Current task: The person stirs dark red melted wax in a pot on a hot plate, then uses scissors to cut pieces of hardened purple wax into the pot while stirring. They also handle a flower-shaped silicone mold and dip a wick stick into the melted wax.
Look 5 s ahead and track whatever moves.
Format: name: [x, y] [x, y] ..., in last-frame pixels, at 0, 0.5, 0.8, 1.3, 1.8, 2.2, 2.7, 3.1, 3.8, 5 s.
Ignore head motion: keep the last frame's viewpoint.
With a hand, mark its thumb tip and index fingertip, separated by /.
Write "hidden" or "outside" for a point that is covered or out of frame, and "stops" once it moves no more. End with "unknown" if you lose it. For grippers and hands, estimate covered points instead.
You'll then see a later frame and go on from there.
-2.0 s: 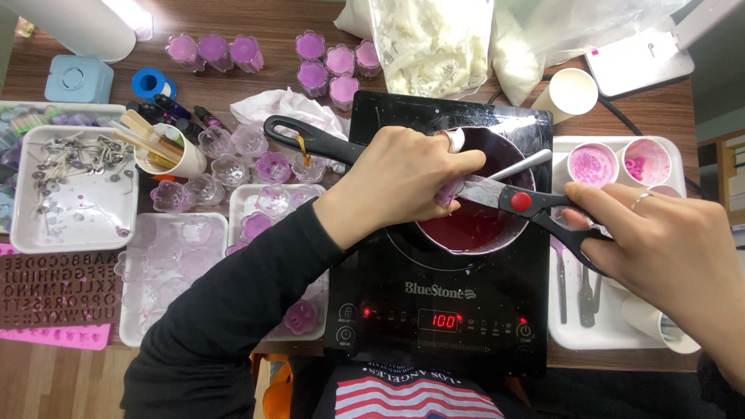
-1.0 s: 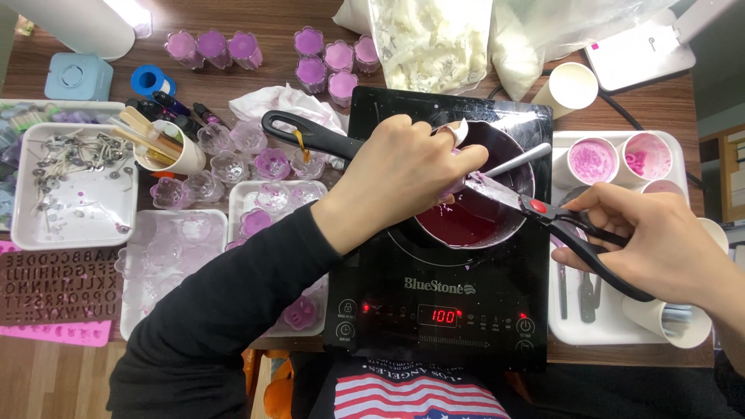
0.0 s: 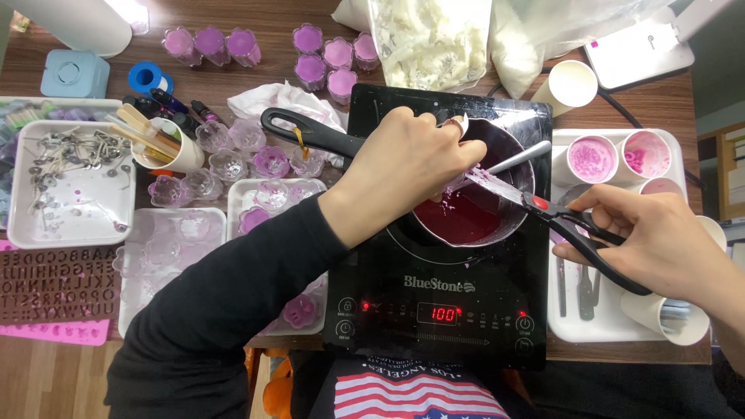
black-handled scissors with red pivot: [540, 204] [556, 197] [561, 196] [554, 210] [538, 206] [534, 201] [520, 196] [517, 194] [518, 197] [524, 199]
clear flower-shaped mold with purple wax: [455, 180] [467, 158] [457, 147] [447, 169] [449, 177] [451, 177] [454, 178] [453, 176] [457, 171] [460, 175]
left hand: [451, 153]/[449, 152] [465, 159]/[458, 116] [462, 179]/[479, 93] [456, 193]/[464, 140] [441, 156]/[459, 145] [426, 150]/[447, 136] [436, 148]/[444, 145] [430, 146]/[440, 146] [443, 137]/[446, 139] [439, 150]/[449, 144]
right hand: [555, 250]/[579, 220] [578, 247]/[598, 211] [576, 246]/[605, 214] [567, 256]/[587, 211] [559, 252]/[582, 207] [561, 250]/[580, 200] [555, 243]/[567, 193] [540, 247]/[563, 189] [531, 253]/[561, 216] [537, 248]/[571, 195]

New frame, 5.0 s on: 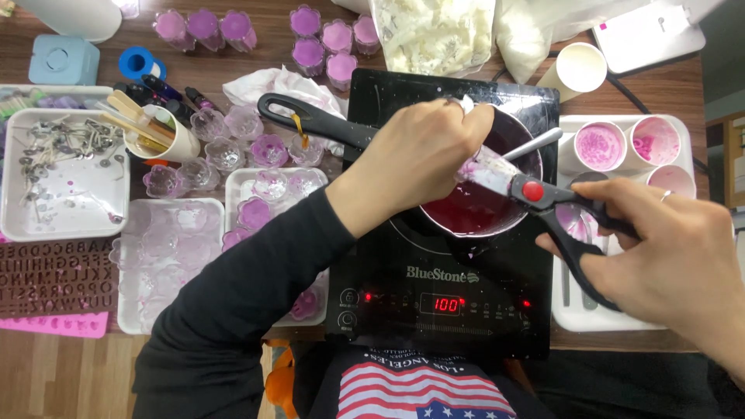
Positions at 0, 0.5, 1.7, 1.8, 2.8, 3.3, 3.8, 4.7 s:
black-handled scissors with red pivot: [533, 192] [530, 188] [528, 189] [526, 192] [534, 190] [538, 185] [540, 197] [558, 193]
clear flower-shaped mold with purple wax: [467, 166] [464, 169] [464, 164] [462, 167] [468, 162] [475, 156] [469, 159] [464, 139]
left hand: [446, 141]/[456, 134] [450, 153]/[458, 137] [449, 163]/[453, 143] [448, 161]/[450, 143] [447, 150]/[459, 133] [462, 129]/[469, 127] [457, 124]/[463, 122] [435, 127]/[476, 85]
right hand: [546, 242]/[582, 188] [590, 232]/[578, 179] [569, 219]/[573, 186] [571, 222]/[572, 190] [570, 213]/[577, 186] [577, 216]/[582, 187] [574, 231]/[584, 200] [599, 227]/[607, 191]

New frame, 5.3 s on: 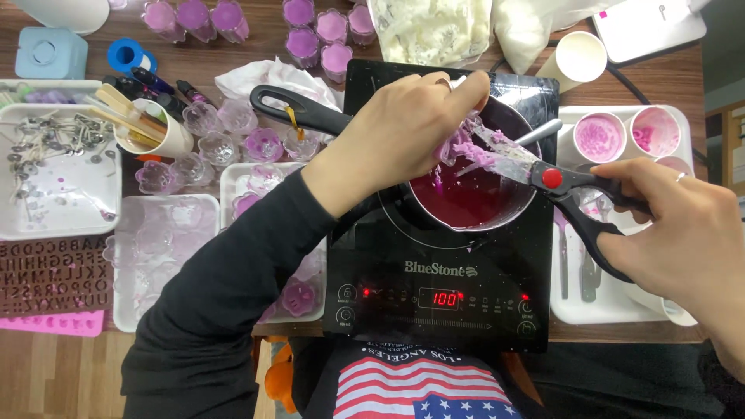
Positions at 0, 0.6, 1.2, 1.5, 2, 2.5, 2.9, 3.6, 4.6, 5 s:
black-handled scissors with red pivot: [552, 178] [525, 166] [535, 173] [539, 177] [549, 181] [538, 176] [529, 165] [534, 176] stops
clear flower-shaped mold with purple wax: [459, 140] [465, 147] [474, 151] [473, 150] [454, 140] [458, 147] [461, 143] [469, 147] [465, 149] [459, 151]
left hand: [438, 121]/[472, 92] [466, 116]/[459, 118] [476, 122]/[466, 125] [471, 120]/[460, 125] [439, 110]/[447, 109] [459, 107]/[458, 109] [461, 101]/[456, 106] [476, 106]/[488, 100] [469, 110]/[483, 96] [470, 104]/[473, 94]
right hand: [608, 226]/[605, 169] [565, 194]/[586, 167] [592, 211]/[588, 172] [598, 217]/[591, 175] [602, 218]/[610, 177] [591, 205]/[600, 170] [580, 199]/[582, 160] [591, 214]/[583, 174] [581, 214]/[575, 172] [586, 216]/[577, 176]

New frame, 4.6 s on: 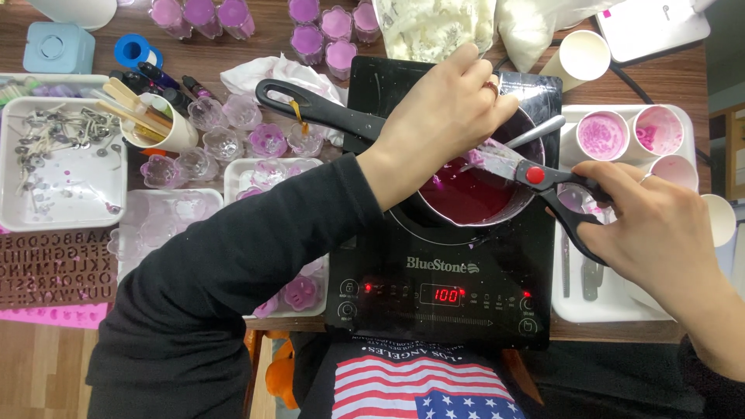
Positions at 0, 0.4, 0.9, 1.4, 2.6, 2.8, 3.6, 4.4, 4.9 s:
black-handled scissors with red pivot: [534, 176] [535, 178] [531, 174] [556, 172] [531, 181] [529, 178] [512, 162] [525, 165] [525, 167]
clear flower-shaped mold with purple wax: [470, 147] [464, 149] [460, 148] [466, 132] [448, 150] [451, 147] [455, 135] [461, 143] [463, 146]
left hand: [475, 107]/[490, 93] [475, 101]/[479, 92] [473, 99]/[476, 92] [473, 86]/[475, 81] [428, 122]/[435, 120] [426, 118]/[431, 120] [429, 103]/[437, 105] [464, 101]/[455, 106] [465, 114]/[458, 115]
right hand: [586, 215]/[581, 172] [590, 216]/[583, 176] [593, 212]/[585, 175] [602, 218]/[610, 169] [587, 215]/[575, 167] [586, 212]/[575, 167] [543, 197]/[554, 158] [549, 200]/[564, 165] [575, 206]/[566, 164]

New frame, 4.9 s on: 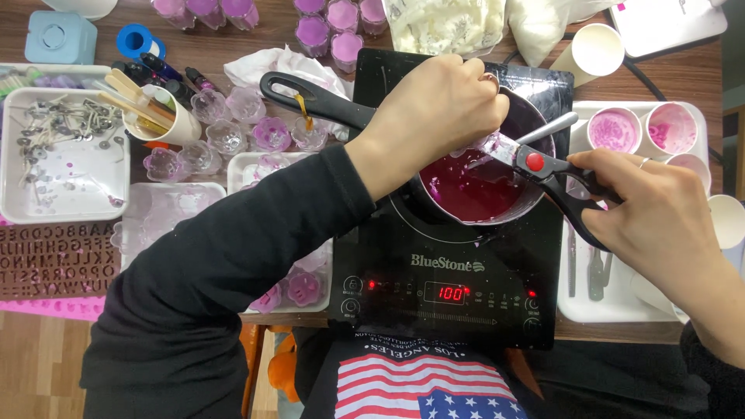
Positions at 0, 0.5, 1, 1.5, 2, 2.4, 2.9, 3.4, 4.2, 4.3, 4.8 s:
black-handled scissors with red pivot: [534, 162] [526, 174] [534, 180] [527, 169] [532, 182] [534, 183] [550, 177] [541, 179] [573, 161] [569, 157] [547, 155]
clear flower-shaped mold with purple wax: [473, 140] [467, 141] [456, 126] [470, 127] [465, 136] [461, 133] [463, 133] [456, 125] [450, 131] [451, 132] [462, 138]
left hand: [475, 107]/[467, 108] [466, 128]/[489, 105] [434, 110]/[452, 94] [457, 113]/[461, 101] [471, 99]/[470, 92] [441, 150]/[475, 90] [443, 149]/[454, 107] [448, 117]/[472, 79] [442, 140]/[454, 113] [438, 147]/[455, 119] [436, 130]/[460, 111]
right hand: [585, 201]/[577, 159] [539, 219]/[560, 183] [545, 225]/[570, 188] [542, 220]/[564, 183] [534, 232]/[555, 216] [546, 238]/[559, 221] [561, 232]/[586, 200] [555, 228]/[592, 189] [634, 200]/[653, 169] [643, 187]/[652, 144] [617, 191]/[627, 145]

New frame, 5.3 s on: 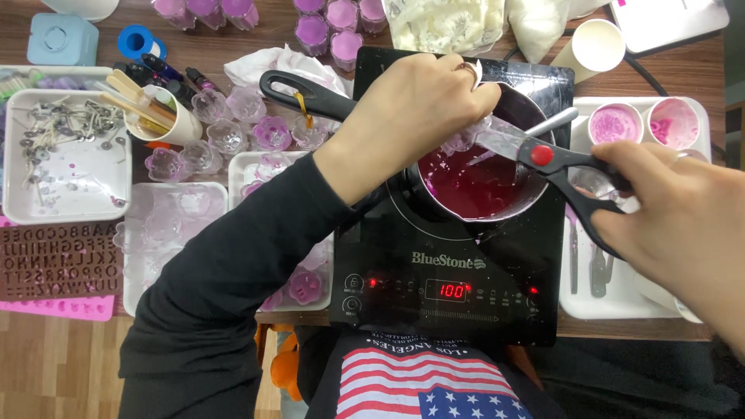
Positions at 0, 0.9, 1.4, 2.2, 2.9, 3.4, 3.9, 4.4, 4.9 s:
black-handled scissors with red pivot: [541, 155] [538, 163] [559, 156] [545, 163] [539, 172] [534, 164] [539, 183] [557, 184] [530, 175]
clear flower-shaped mold with purple wax: [464, 135] [468, 126] [461, 118] [456, 131] [465, 127] [468, 133] [465, 133] [461, 121] [464, 134]
left hand: [464, 92]/[462, 97] [465, 82]/[465, 83] [428, 99]/[464, 70] [443, 100]/[466, 88] [453, 84]/[452, 93] [461, 92]/[457, 99] [459, 90]/[455, 100] [426, 118]/[465, 72] [442, 112]/[484, 72]
right hand: [598, 197]/[600, 157] [586, 195]/[605, 168] [624, 201]/[621, 160] [602, 209]/[600, 165] [579, 208]/[605, 191] [579, 201]/[606, 198] [592, 222]/[610, 208] [612, 231]/[615, 190] [594, 221]/[588, 183]

